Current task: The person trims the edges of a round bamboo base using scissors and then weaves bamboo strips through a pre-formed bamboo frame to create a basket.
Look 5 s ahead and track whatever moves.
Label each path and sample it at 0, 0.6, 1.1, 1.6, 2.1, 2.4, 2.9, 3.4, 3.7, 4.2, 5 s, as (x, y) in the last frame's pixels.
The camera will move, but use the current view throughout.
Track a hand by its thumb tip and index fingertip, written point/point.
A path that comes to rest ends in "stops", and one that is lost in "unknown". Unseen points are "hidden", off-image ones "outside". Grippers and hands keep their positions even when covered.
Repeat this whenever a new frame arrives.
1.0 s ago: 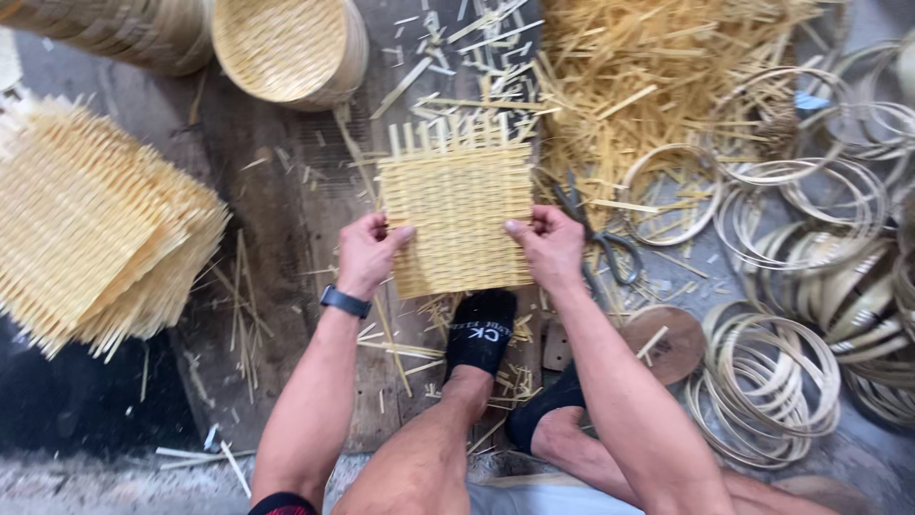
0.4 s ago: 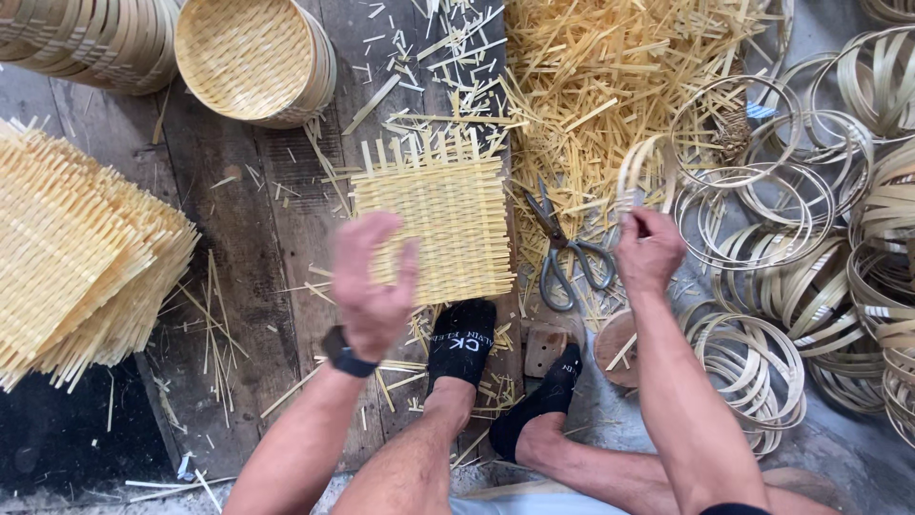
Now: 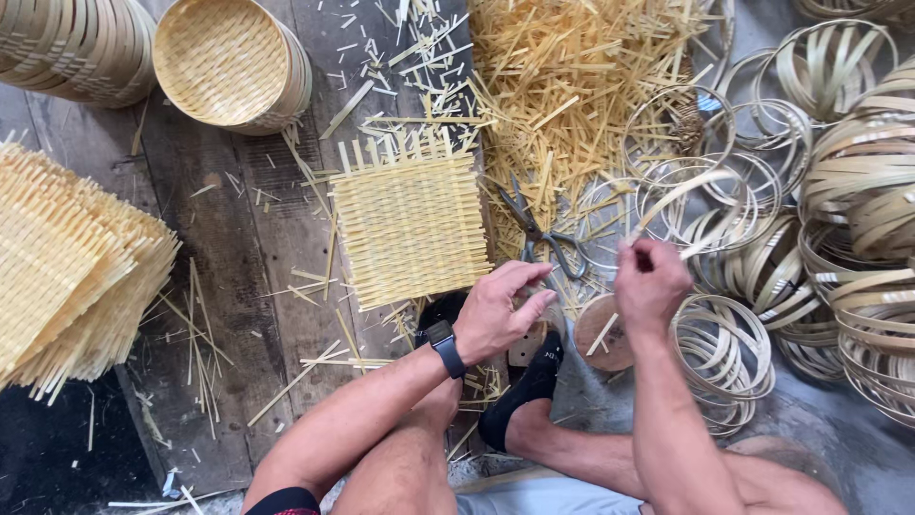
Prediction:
bamboo hoop: (689, 215) (537, 337) (469, 359) (419, 265) (414, 258) (399, 223) (399, 218) (406, 221) (404, 223) (400, 229) (402, 232)
left hand: (553, 298)/(552, 271) (505, 274)/(525, 275) (418, 230)/(433, 297) (344, 219)/(367, 233) (362, 201)/(366, 229) (346, 213)/(343, 209) (350, 216)/(343, 215) (355, 215)/(347, 215) (358, 218)/(351, 214) (361, 207)/(351, 200) (397, 171)/(395, 171)
right hand: (625, 243)/(637, 244) (534, 289)/(546, 273) (451, 295)/(436, 278) (493, 212)/(472, 230) (468, 197)/(464, 228) (457, 202)/(462, 196) (451, 202)/(456, 191) (454, 203)/(461, 191) (454, 205)/(460, 194) (446, 219)/(457, 203) (435, 193)/(454, 182)

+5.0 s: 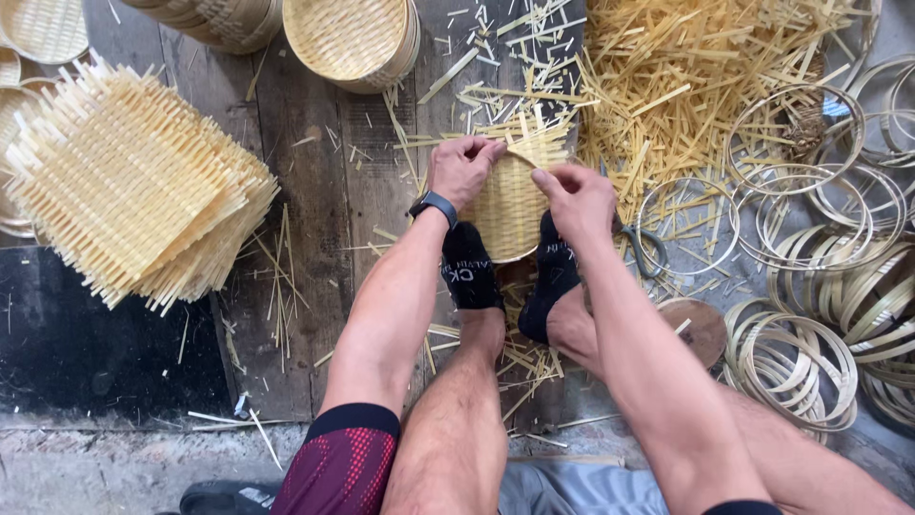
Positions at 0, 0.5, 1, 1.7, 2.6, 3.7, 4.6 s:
woven bamboo mat: (508, 200) (506, 201) (505, 192) (553, 163) (527, 171) (549, 168) (547, 185)
bamboo hoop: (508, 206) (506, 206) (505, 196) (553, 169) hidden hidden hidden
large metal scissors: (635, 236) (635, 236) (635, 236) (635, 236) (635, 236) (623, 193) (616, 193)
round wooden mold with block handle: hidden hidden hidden hidden (533, 178) (554, 173) (553, 190)
left hand: (501, 144)/(497, 144) (498, 146)/(476, 143) (452, 185)/(451, 188) (542, 175)/(544, 141) (558, 206)/(545, 151) (563, 214)/(556, 149) (544, 225)/(579, 169)
right hand: (544, 171)/(563, 162) (532, 151)/(547, 159) (469, 146)/(501, 146) (732, 282)/(719, 284) (656, 269)/(678, 252) (617, 217)/(660, 200) (630, 204)/(658, 195)

